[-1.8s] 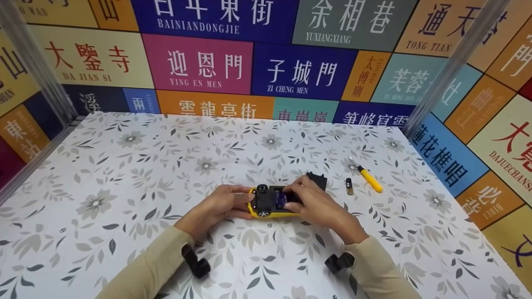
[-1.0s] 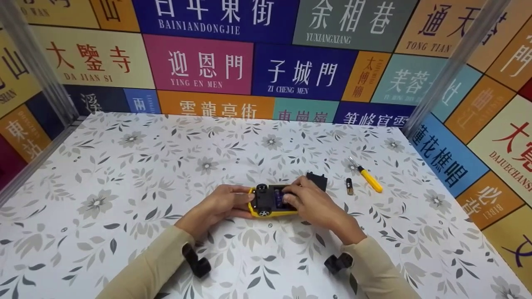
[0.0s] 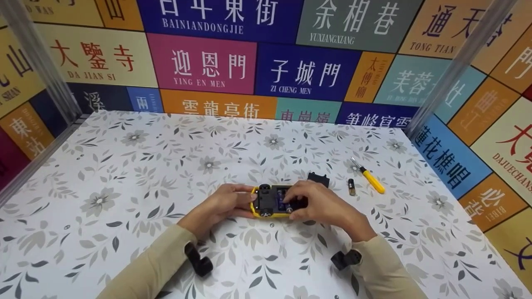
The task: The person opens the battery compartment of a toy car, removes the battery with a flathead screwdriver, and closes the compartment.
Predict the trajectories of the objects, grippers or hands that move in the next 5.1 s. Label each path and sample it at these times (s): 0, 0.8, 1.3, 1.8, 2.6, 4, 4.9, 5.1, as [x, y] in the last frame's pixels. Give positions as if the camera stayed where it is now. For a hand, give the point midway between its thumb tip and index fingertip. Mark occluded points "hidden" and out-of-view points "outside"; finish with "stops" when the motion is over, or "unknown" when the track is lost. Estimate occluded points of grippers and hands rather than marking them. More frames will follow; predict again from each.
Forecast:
purple AA battery: [287, 200] [286, 199] [288, 189] [295, 181] [344, 156] [361, 183] [355, 187] [354, 186]
right hand: [291, 207] [288, 192] [294, 178] [300, 169] [351, 144] [366, 171] [361, 175] [361, 174]

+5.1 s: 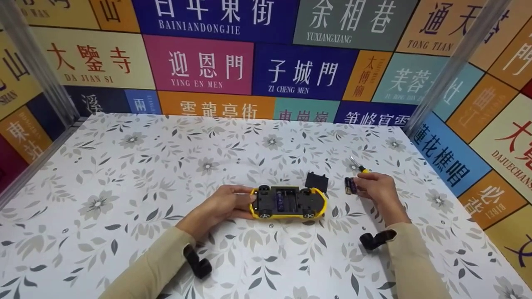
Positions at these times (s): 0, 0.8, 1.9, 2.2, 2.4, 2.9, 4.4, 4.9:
yellow toy car: [288, 203] [289, 202] [287, 202] [285, 203] [280, 203] [274, 203] [280, 203] [287, 203]
purple AA battery: [280, 201] [280, 201] [280, 201] [280, 201] [280, 201] [281, 200] [281, 193] [291, 177]
right hand: [360, 173] [348, 160] [297, 182] [287, 191] [283, 196] [283, 199] [281, 188] [294, 172]

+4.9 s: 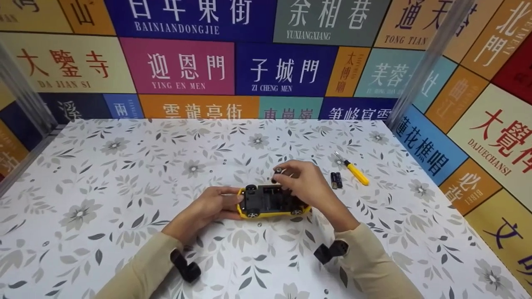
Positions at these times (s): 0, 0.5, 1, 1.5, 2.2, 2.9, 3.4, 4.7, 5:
yellow toy car: [274, 201] [275, 201] [276, 201] [276, 201] [276, 201] [276, 201] [276, 201] [271, 187] [267, 178]
purple AA battery: [277, 175] [294, 162] [330, 152] [349, 159] [348, 178] [346, 180] stops
left hand: [249, 192] [249, 192] [249, 192] [249, 192] [249, 190] [248, 192] [248, 192] [242, 182] [239, 176]
right hand: [279, 170] [299, 155] [335, 144] [351, 146] [351, 166] [346, 171] [348, 171] [344, 154] [329, 149]

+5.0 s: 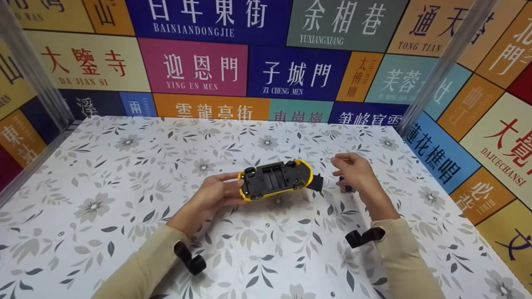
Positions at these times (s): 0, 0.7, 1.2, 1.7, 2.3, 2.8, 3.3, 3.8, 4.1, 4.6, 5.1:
yellow toy car: [276, 179] [272, 161] [279, 162] [282, 163] [284, 164] [285, 166] [285, 169] [276, 181] [271, 189] stops
left hand: [248, 176] [247, 166] [253, 167] [256, 173] [260, 176] [262, 178] [260, 172] [258, 168] [259, 169] [263, 177] [259, 179]
right hand: [339, 153] [312, 155] [310, 159] [311, 159] [313, 158] [314, 157] [313, 157] [302, 162] [295, 168] stops

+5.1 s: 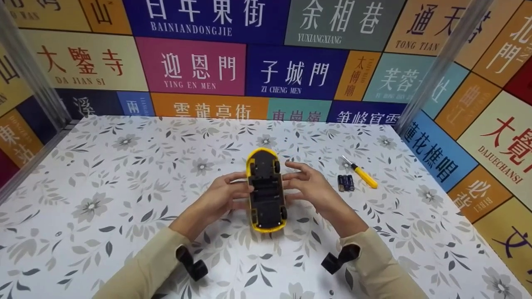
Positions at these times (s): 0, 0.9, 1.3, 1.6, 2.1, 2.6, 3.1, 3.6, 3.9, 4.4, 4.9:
yellow toy car: [266, 190] [262, 198] stops
black battery cover: [312, 179] [312, 179] [312, 179] [312, 179] [312, 179] [310, 178] [310, 178] [309, 179] [306, 179] [297, 170] [285, 169]
right hand: [291, 169] [311, 164] [317, 165] [320, 165] [322, 169] [319, 172] [320, 172] [319, 175] [317, 172] [312, 161] [299, 159]

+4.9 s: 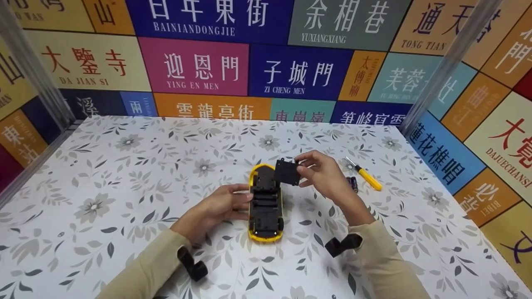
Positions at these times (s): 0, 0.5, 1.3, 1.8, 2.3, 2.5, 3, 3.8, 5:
black battery cover: [288, 172] [275, 183] [266, 198] stops
right hand: [302, 160] [289, 170] [278, 184] [278, 185] [278, 185] [278, 186] [277, 187] [281, 178] [279, 179]

